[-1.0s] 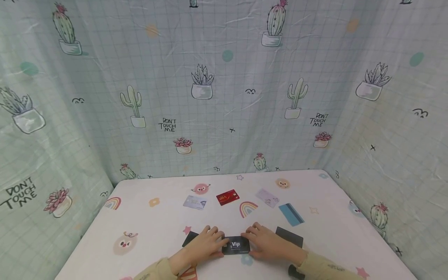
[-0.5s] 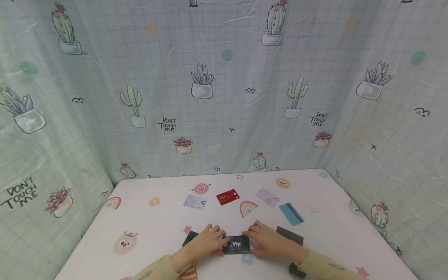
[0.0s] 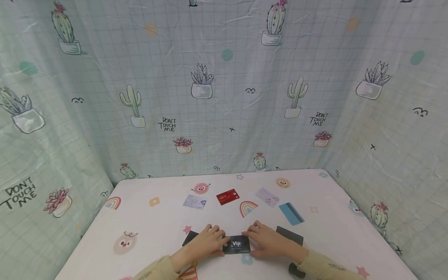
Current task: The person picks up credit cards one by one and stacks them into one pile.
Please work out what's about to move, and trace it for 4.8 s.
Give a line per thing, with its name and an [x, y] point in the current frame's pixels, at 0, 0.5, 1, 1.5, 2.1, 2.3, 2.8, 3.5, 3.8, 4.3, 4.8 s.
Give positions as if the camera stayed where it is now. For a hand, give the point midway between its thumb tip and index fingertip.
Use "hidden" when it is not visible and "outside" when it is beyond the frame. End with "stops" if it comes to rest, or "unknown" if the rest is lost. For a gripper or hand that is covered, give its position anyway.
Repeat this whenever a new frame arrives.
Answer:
left hand: [227, 249] [227, 249] [226, 249] [227, 249] [222, 250] [217, 250] [208, 252] [194, 247] [190, 244] stops
right hand: [243, 246] [242, 245] [242, 245] [242, 246] [239, 243] [237, 243] [231, 244] [219, 247] [213, 248] [205, 249] [199, 250]

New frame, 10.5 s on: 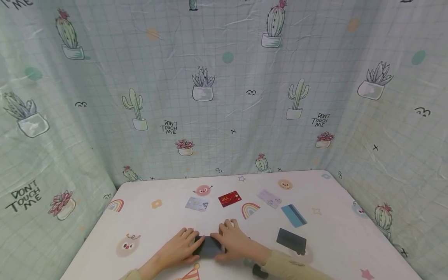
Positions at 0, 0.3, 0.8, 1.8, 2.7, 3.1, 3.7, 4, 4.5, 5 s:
plain black card: [208, 247] [212, 247] [218, 247] [224, 245] [231, 246] [233, 245] [236, 246] stops
left hand: [201, 249] [204, 250] [208, 252] [214, 250] [220, 252] [222, 250] [228, 251] stops
right hand: [210, 248] [214, 249] [220, 249] [231, 245] [238, 246] [239, 245] [243, 247] stops

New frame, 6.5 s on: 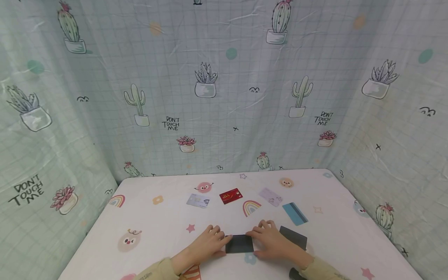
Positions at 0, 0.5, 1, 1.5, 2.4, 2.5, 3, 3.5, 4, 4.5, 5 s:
left hand: [229, 248] [229, 248] [226, 248] [215, 238] [197, 213] [196, 211] [193, 204] stops
right hand: [248, 246] [247, 246] [248, 244] [244, 231] [226, 211] [224, 210] [213, 204] [207, 201] [206, 201] [203, 204] [203, 204]

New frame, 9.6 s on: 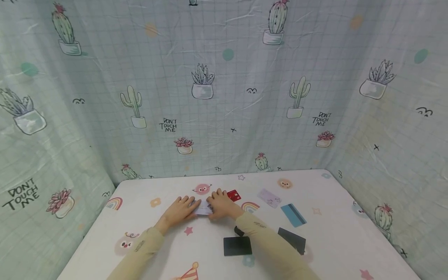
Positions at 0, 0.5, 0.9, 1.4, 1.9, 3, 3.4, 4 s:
pale blue-lavender card: [202, 208] [205, 211] [206, 215] [210, 220] [215, 224] [225, 233] [230, 236] [236, 242]
left hand: [196, 209] [198, 212] [199, 216] [202, 222] [205, 229] [214, 241] [218, 242] [225, 247]
right hand: [206, 210] [208, 212] [209, 216] [212, 221] [217, 226] [229, 234] [234, 236] [241, 242]

